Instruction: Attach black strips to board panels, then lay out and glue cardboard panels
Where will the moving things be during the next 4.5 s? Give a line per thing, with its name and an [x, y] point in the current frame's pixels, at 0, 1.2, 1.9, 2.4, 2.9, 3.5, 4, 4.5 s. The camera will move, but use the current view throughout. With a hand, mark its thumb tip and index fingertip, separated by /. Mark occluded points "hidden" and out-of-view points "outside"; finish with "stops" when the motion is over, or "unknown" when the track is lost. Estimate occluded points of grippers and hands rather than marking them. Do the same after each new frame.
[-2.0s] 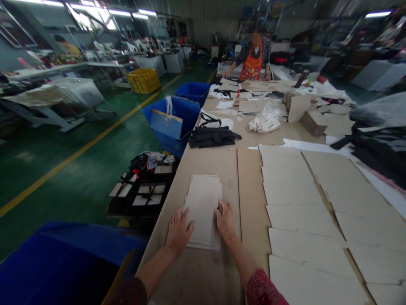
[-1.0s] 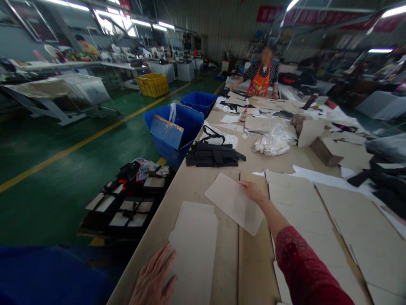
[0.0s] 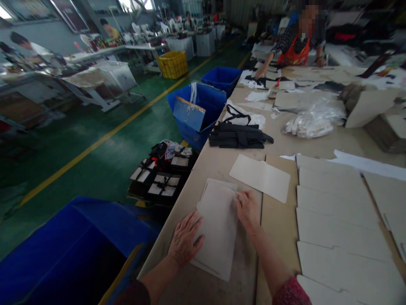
beige cardboard panel: [217, 227] [252, 188] [254, 195] stops
beige cardboard panel: hidden [213, 226] [213, 226] [206, 256] [223, 238] [243, 218] stops
beige cardboard panel: hidden hidden hidden hidden [212, 275] [177, 266] [188, 252] [206, 283]
left hand: [198, 235]/[202, 219] [197, 234]/[201, 219] [197, 234]/[198, 218] [183, 259]/[182, 242] [197, 258]/[188, 241] [169, 273]/[170, 269] [176, 251]/[178, 242] [194, 276]/[200, 268]
right hand: [235, 198]/[234, 195] [250, 178]/[246, 176] [220, 226]/[226, 211] [216, 244]/[219, 242] unknown

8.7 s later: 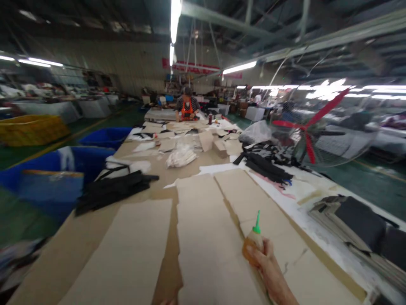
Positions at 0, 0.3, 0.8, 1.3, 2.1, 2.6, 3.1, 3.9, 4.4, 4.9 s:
glue bottle with green nozzle: [253, 247] outside outside outside outside outside outside outside outside outside
left hand: [194, 286]/[195, 271] outside outside outside outside outside outside outside outside outside
right hand: [253, 244]/[256, 238] outside outside outside outside outside outside outside outside outside

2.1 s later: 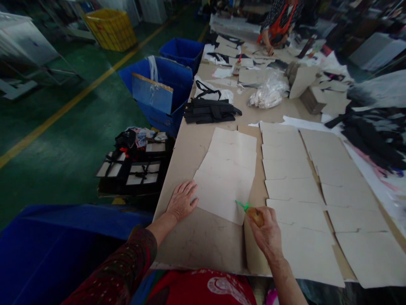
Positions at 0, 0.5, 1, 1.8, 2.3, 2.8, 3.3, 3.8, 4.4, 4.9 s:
glue bottle with green nozzle: [255, 215] [250, 216] [254, 217] [223, 202] [219, 197] [218, 199] [257, 197] [259, 196] [262, 194] [257, 189]
left hand: [196, 199]/[198, 186] [196, 199]/[198, 187] [196, 199]/[198, 186] [196, 200]/[197, 186] [196, 201]/[196, 188] [196, 200]/[196, 188] [193, 183]/[197, 176] [198, 175]/[204, 170] stops
right hand: [251, 216]/[255, 211] [247, 217]/[250, 211] [251, 218]/[254, 212] [218, 204]/[225, 198] [215, 199]/[218, 193] [213, 201]/[217, 195] [253, 193]/[262, 194] unknown

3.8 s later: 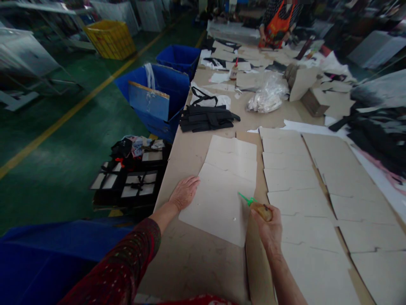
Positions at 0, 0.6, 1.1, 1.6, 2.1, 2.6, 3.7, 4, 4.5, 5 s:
glue bottle with green nozzle: [262, 214] [265, 212] [259, 206] [229, 193] [226, 188] [224, 188] [254, 184] [262, 183] [265, 184] [263, 179]
left hand: [195, 189]/[201, 182] [194, 189]/[201, 183] [194, 189]/[201, 183] [194, 191]/[201, 184] [195, 191]/[201, 184] [194, 191]/[202, 184] [201, 174]/[208, 167] stops

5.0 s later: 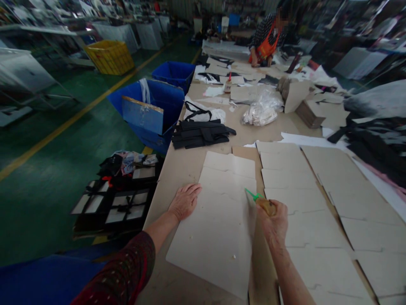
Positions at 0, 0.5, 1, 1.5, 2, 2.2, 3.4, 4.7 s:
glue bottle with green nozzle: [266, 206] [230, 196] [228, 191] [225, 192] [262, 182] [260, 180] [239, 171] [235, 170]
right hand: [258, 205]/[268, 202] [224, 197]/[232, 191] [224, 193]/[228, 187] [220, 194]/[227, 187] [255, 179]/[266, 179] [254, 179]/[263, 177] [234, 172]/[243, 167] [230, 167]/[238, 165]

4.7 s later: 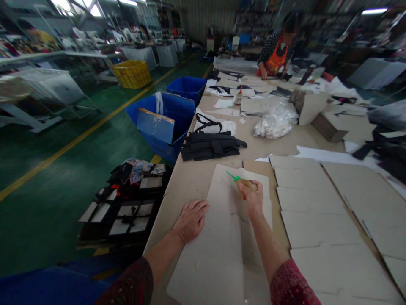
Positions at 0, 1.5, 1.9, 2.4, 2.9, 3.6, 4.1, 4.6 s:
glue bottle with green nozzle: [247, 186] outside outside outside outside outside outside outside
left hand: [202, 215]/[211, 205] outside outside outside outside stops
right hand: [241, 182]/[250, 180] outside outside outside outside outside outside outside

